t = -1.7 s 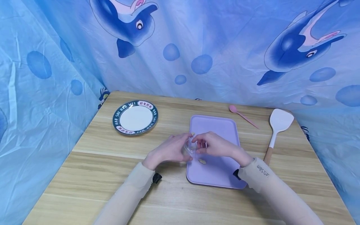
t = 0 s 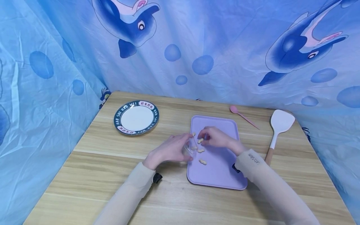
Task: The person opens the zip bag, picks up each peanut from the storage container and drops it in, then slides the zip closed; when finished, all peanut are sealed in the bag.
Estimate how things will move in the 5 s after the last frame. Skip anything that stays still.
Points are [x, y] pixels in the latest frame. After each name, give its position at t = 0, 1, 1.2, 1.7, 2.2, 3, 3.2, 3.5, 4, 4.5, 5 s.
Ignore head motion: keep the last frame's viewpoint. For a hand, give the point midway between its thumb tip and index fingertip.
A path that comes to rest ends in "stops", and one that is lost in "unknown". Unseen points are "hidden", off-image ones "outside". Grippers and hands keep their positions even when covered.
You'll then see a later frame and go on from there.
right hand: [197, 142] [197, 142] [198, 140] [197, 140] [191, 148] [191, 149] [191, 149] [192, 147] [198, 144] [198, 151] [198, 153]

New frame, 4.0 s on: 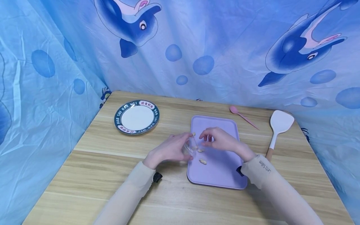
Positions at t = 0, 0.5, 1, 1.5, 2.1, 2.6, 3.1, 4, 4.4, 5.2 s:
peanut in shell: [200, 151] [200, 151] [200, 150] [201, 150] [203, 143] [196, 143] [192, 147] hidden hidden hidden
right hand: [199, 143] [199, 151] [199, 152] [199, 153] [202, 145] [195, 145] [191, 150] [190, 150] [194, 148] [200, 159]

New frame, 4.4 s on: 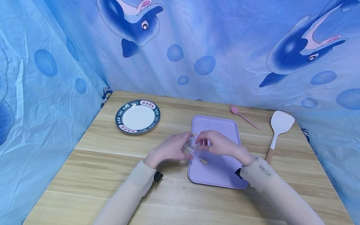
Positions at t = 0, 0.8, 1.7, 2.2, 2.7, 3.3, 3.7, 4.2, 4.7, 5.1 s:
peanut in shell: [204, 161] [204, 161] [203, 160] [204, 151] [198, 144] [193, 147] hidden hidden hidden hidden
right hand: [195, 148] [201, 158] [199, 163] [201, 153] [195, 147] [190, 150] [190, 150] [191, 147] [196, 137] [195, 134]

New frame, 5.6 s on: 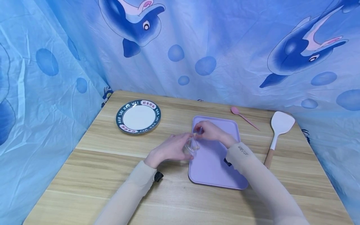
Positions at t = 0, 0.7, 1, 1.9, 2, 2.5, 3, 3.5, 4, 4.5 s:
peanut in shell: [195, 134] [195, 134] [196, 135] [200, 131] [200, 131] [196, 142] [193, 148] hidden hidden hidden
right hand: [192, 136] [190, 137] [191, 138] [196, 133] [196, 134] [192, 144] [191, 150] [191, 149] [192, 147] [197, 141]

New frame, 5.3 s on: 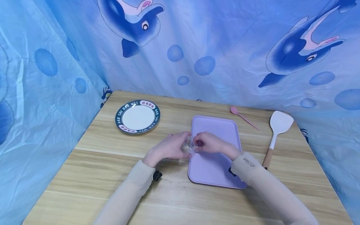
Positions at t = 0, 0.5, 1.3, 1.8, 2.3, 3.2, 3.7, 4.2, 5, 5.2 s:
clear zip bag: [187, 148] [187, 147] [187, 147] [186, 147] [185, 147] [186, 147] [186, 146] [186, 146] [185, 140] [185, 140]
peanut in shell: [196, 148] [196, 148] [200, 139] [193, 142] [190, 146] hidden hidden hidden hidden hidden
right hand: [193, 150] [193, 151] [197, 141] [190, 144] [187, 149] [187, 149] [190, 145] [194, 143] [188, 149] [186, 149]

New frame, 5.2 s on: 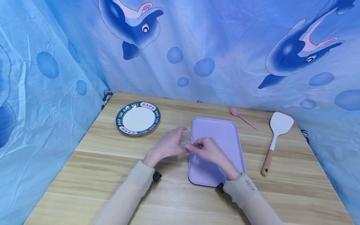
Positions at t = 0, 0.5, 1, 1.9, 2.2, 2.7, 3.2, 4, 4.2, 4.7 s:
clear zip bag: [185, 141] [185, 141] [185, 141] [181, 154] stops
right hand: [186, 150] [185, 149] [188, 147] [193, 143] [191, 143] [191, 141] [189, 140] [187, 141] stops

